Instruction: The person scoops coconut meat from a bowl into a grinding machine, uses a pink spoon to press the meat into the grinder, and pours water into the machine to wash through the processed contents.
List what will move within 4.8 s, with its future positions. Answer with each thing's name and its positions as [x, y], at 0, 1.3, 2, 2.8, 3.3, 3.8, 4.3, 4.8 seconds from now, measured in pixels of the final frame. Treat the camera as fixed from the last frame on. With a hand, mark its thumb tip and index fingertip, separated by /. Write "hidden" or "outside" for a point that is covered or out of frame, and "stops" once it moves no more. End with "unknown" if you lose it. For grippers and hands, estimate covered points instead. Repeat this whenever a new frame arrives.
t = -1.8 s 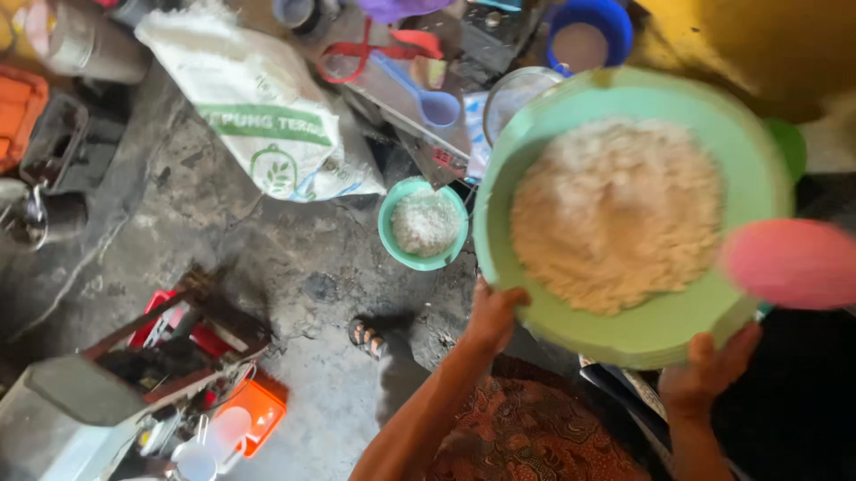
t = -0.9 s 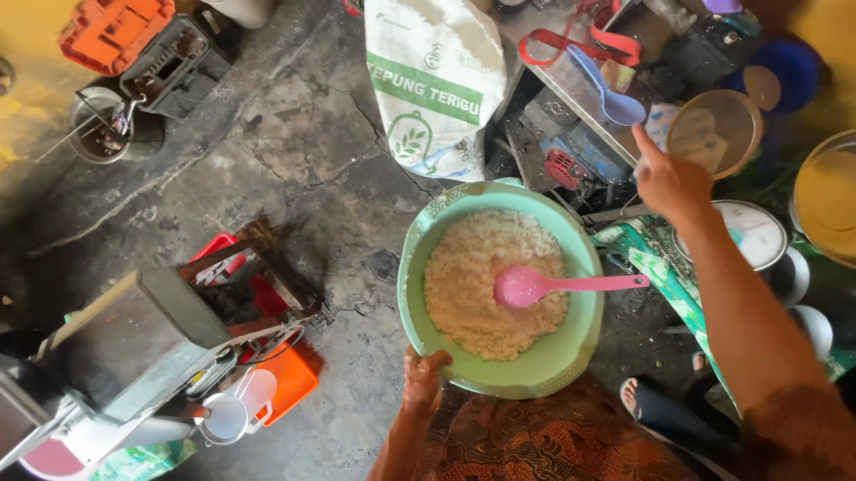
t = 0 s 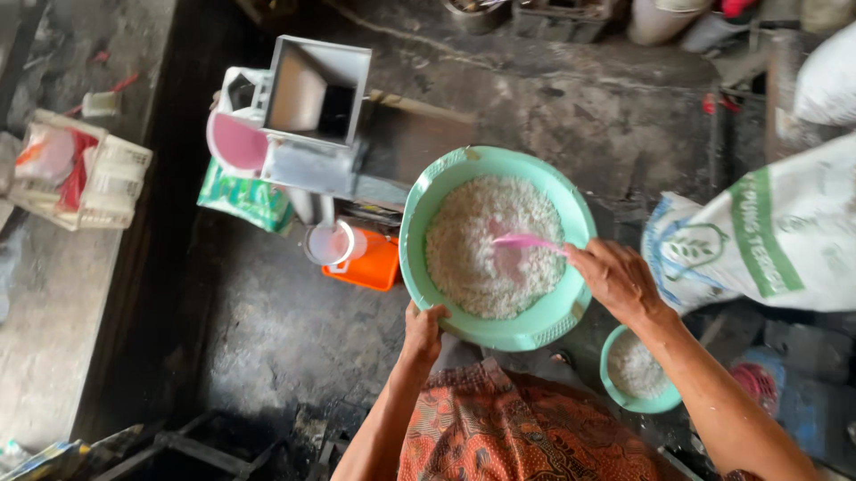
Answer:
large mint green plastic bowl: [498, 249] [440, 165] [435, 157] [433, 152] [444, 159] [442, 162] [437, 156] [437, 155]
pink plastic spoon: [527, 244] [434, 164] [421, 99] [417, 77] [439, 170] [435, 149] [329, 69] [454, 110]
left hand: [440, 317]/[431, 297] [424, 238]/[409, 232] [422, 231]/[412, 221] [418, 224]/[406, 212] [430, 228]/[412, 225] [426, 231]/[409, 225] [418, 226]/[402, 217] [417, 225]/[404, 215]
right hand: [574, 265]/[568, 253] [439, 162]/[439, 161] [432, 95]/[433, 91] [447, 60]/[443, 70] [450, 173]/[445, 170] [452, 148]/[446, 147] [366, 67]/[359, 68] [465, 96]/[490, 100]

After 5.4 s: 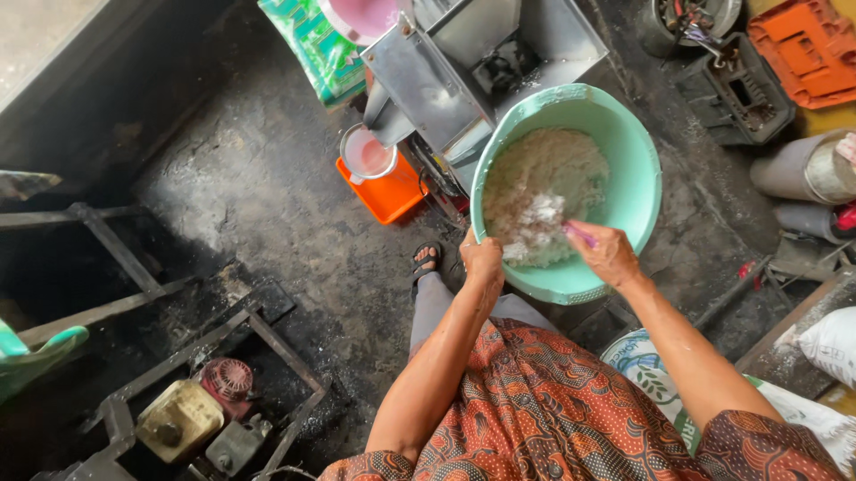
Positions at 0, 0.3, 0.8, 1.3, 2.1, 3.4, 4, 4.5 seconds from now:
pink plastic spoon: [568, 228] [577, 234] [608, 222] [632, 106] [613, 140] [620, 83] [625, 118] [564, 249]
left hand: [498, 243]/[480, 223] [495, 247]/[478, 224] [488, 243]/[483, 218] [492, 244]/[484, 217] [490, 237]/[482, 211] [493, 240]/[486, 212] [482, 232]/[481, 203] [489, 224]/[479, 202]
right hand: [571, 236]/[565, 226] [585, 242]/[580, 230] [620, 238]/[615, 220] [647, 122]/[644, 100] [655, 177]/[646, 156] [631, 91]/[628, 86] [682, 145]/[662, 125] [574, 262]/[568, 255]

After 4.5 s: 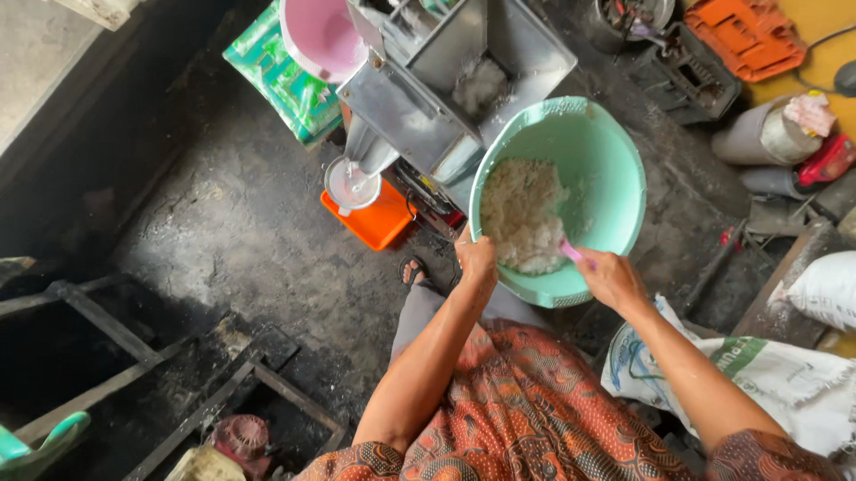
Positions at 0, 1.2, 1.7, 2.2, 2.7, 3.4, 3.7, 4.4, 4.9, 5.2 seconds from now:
pink plastic spoon: [567, 250] [638, 154] [520, 41] [585, 165] [603, 185] [559, 248] [572, 247] [621, 174] [511, 51] [602, 32]
left hand: [489, 237]/[475, 217] [489, 246]/[478, 220] [493, 244]/[483, 217] [490, 240]/[478, 221] [485, 239]/[475, 222] [497, 219]/[482, 211] [495, 217]/[480, 209] [495, 225]/[483, 213] [502, 226]/[493, 209] [500, 227]/[497, 213]
right hand: [579, 261]/[571, 255] [657, 167]/[639, 160] [558, 59]/[555, 54] [612, 193]/[602, 181] [627, 218]/[620, 207] [582, 267]/[573, 254] [597, 258]/[583, 248] [661, 185]/[641, 172] [544, 67]/[531, 47] [655, 48]/[634, 47]

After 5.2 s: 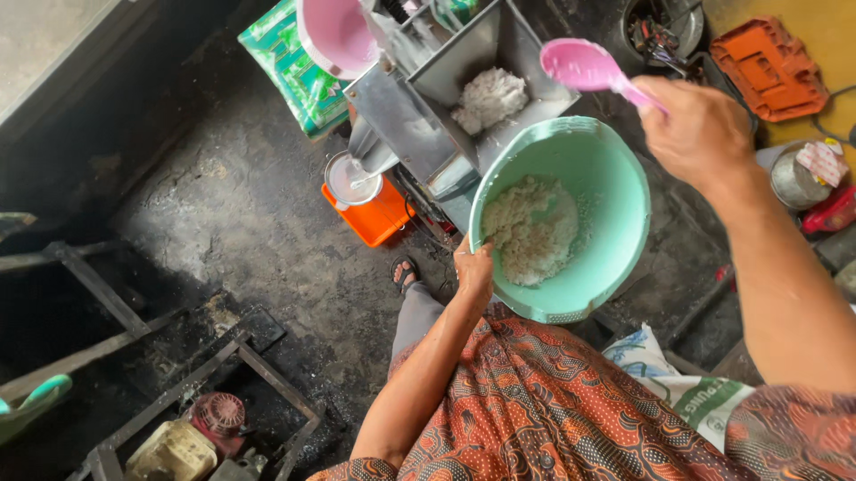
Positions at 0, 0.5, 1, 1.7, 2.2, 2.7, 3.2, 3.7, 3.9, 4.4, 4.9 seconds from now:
large mint green plastic bowl: [559, 219] [552, 219] [551, 219] [563, 86] [517, 43] [524, 19] [520, 5] outside outside outside outside
pink plastic spoon: [602, 75] [529, 211] [576, 237] [603, 51] [544, 6] [475, 32] [473, 51] [507, 72] [530, 79] [506, 19] [517, 55]
left hand: [488, 245]/[487, 230] [483, 235]/[476, 227] [480, 230]/[476, 223] [454, 109]/[455, 93] [412, 65]/[415, 63] [413, 32]/[408, 5] [419, 5]/outside [441, 15]/outside outside outside outside
right hand: [651, 99]/[632, 93] [556, 243]/[542, 231] [622, 259]/[604, 248] [651, 102]/[632, 76] [595, 36]/[596, 1] [525, 48]/[508, 43] [521, 71]/[498, 49] [541, 86]/[527, 68] [569, 80]/[543, 63] [576, 35]/[533, 11] [570, 74]/[543, 53]

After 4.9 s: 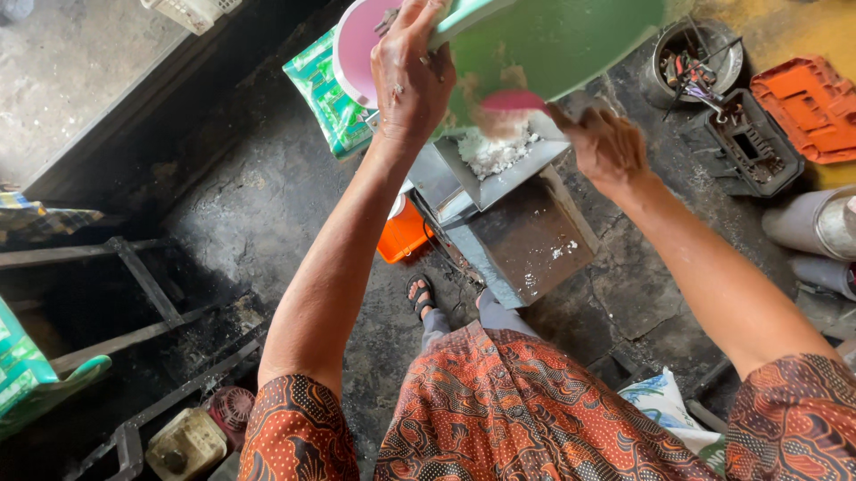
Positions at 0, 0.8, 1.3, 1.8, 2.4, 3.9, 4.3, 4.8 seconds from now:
large mint green plastic bowl: [546, 51] [546, 44] [564, 46] [577, 44] [552, 49] [361, 87] [254, 242] [217, 289]
pink plastic spoon: [522, 102] [526, 103] [541, 86] [532, 65] [509, 145] [506, 162] [500, 152] [480, 162]
left hand: [439, 52]/[456, 6] [438, 53]/[452, 7] [450, 59]/[463, 15] [457, 60]/[476, 10] [440, 52]/[463, 4] [278, 116]/[270, 114] [258, 308]/[255, 316] [208, 352]/[215, 356]
right hand: [572, 120]/[545, 101] [562, 127]/[544, 106] [577, 118]/[563, 96] [556, 115]/[554, 84] [547, 161]/[531, 132] [536, 168]/[552, 176] [519, 159]/[536, 175] [509, 181]/[510, 205]

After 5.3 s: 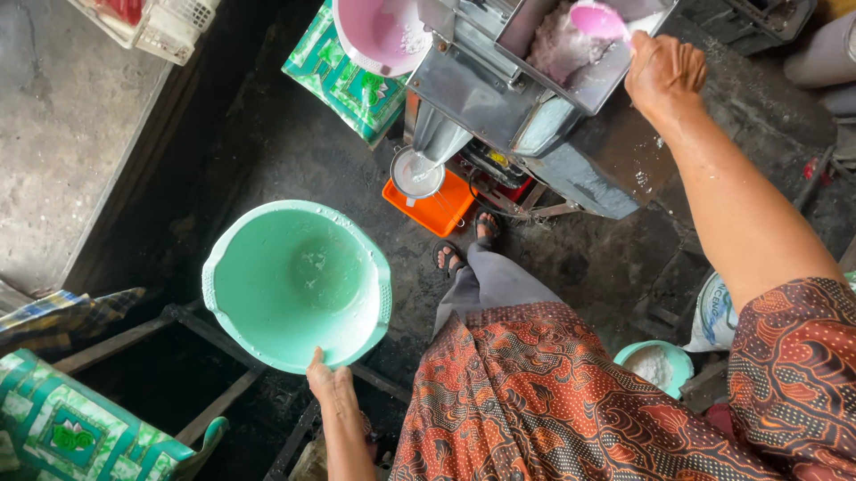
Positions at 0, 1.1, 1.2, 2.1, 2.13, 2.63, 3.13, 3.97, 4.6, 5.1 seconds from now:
large mint green plastic bowl: [297, 286] [312, 243] [310, 239] [257, 60] [257, 51] [284, 4] [267, 27] [295, 197] [274, 263] [285, 265]
pink plastic spoon: [606, 24] [583, 26] [599, 18] [330, 141] [324, 142] [370, 178] [361, 164] [520, 127] [563, 51] [580, 5]
left hand: [320, 347]/[319, 350] [340, 300]/[335, 311] [338, 293]/[332, 304] [250, 106]/[235, 114] [248, 98]/[232, 106] [264, 60]/[254, 57] [247, 76]/[238, 79] [312, 252]/[316, 263] [308, 327]/[301, 336] [309, 316]/[307, 336]
right hand: [639, 50]/[641, 54] [622, 26]/[632, 51] [652, 29]/[635, 28] [348, 153]/[344, 151] [344, 153]/[338, 151] [378, 192]/[375, 190] [370, 182]/[371, 180] [548, 168]/[543, 157] [588, 50]/[603, 87] [614, 21]/[611, 14]

